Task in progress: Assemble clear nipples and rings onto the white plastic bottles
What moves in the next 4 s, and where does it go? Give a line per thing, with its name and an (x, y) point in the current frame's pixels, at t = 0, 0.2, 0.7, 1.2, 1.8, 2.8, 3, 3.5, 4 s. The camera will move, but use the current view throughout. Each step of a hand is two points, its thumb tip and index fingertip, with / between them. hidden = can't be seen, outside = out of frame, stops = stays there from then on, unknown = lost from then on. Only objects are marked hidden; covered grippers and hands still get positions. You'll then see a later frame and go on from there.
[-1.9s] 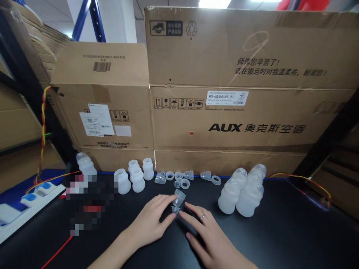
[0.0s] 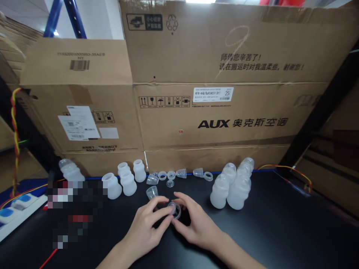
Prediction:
clear silicone nipple: (172, 208) (175, 212) (175, 221) (175, 227) (176, 212) (177, 219) (180, 214) (179, 209) (178, 210)
translucent screw ring: (176, 211) (176, 212) (176, 221) (175, 227) (176, 212) (177, 219) (179, 216) (177, 210) (175, 211)
white plastic bottle: (128, 183) (128, 183) (128, 183) (128, 183) (128, 183) (128, 183) (128, 183) (133, 187) (155, 212)
left hand: (169, 218)/(175, 211) (171, 227)/(177, 214) (170, 246)/(178, 225) (172, 251)/(179, 230) (170, 227)/(178, 213) (168, 225)/(178, 223) (160, 208)/(165, 201) (139, 187)/(140, 178) (155, 216)/(167, 211)
right hand: (177, 222)/(174, 196) (178, 224)/(175, 196) (178, 229)/(173, 211) (177, 236)/(170, 221) (176, 224)/(177, 195) (172, 232)/(175, 197) (172, 226)/(178, 208) (176, 220)/(178, 206) (172, 221)/(174, 210)

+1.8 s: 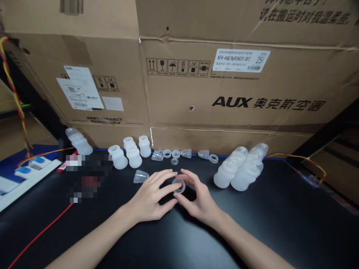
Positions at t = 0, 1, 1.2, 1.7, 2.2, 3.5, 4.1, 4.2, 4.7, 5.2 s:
clear silicone nipple: (178, 186) (179, 192) (182, 188) (181, 184) (180, 184) (183, 183) (184, 192) (185, 193) (185, 186) (185, 193)
translucent screw ring: (179, 186) (179, 192) (181, 189) (179, 184) (178, 184) (179, 184) (180, 193) (181, 194) (181, 187) (182, 193)
white plastic bottle: (134, 156) (134, 156) (134, 156) (137, 160) (158, 184) (163, 188) (165, 195) (166, 195) (164, 191) (166, 195)
left hand: (172, 198)/(180, 186) (170, 196)/(180, 196) (163, 181)/(168, 175) (142, 160)/(144, 152) (158, 187)/(170, 184) (171, 192)/(173, 181) (174, 201)/(178, 184) (175, 203)/(179, 185) (174, 193)/(179, 182) (176, 200)/(180, 184)
right hand: (178, 196)/(181, 171) (174, 202)/(179, 173) (174, 197)/(180, 183) (177, 192)/(180, 181) (174, 193)/(177, 184) (184, 185)/(182, 183) (185, 187)/(197, 204) (185, 186)/(198, 205) (186, 192)/(184, 188) (185, 190)/(199, 203)

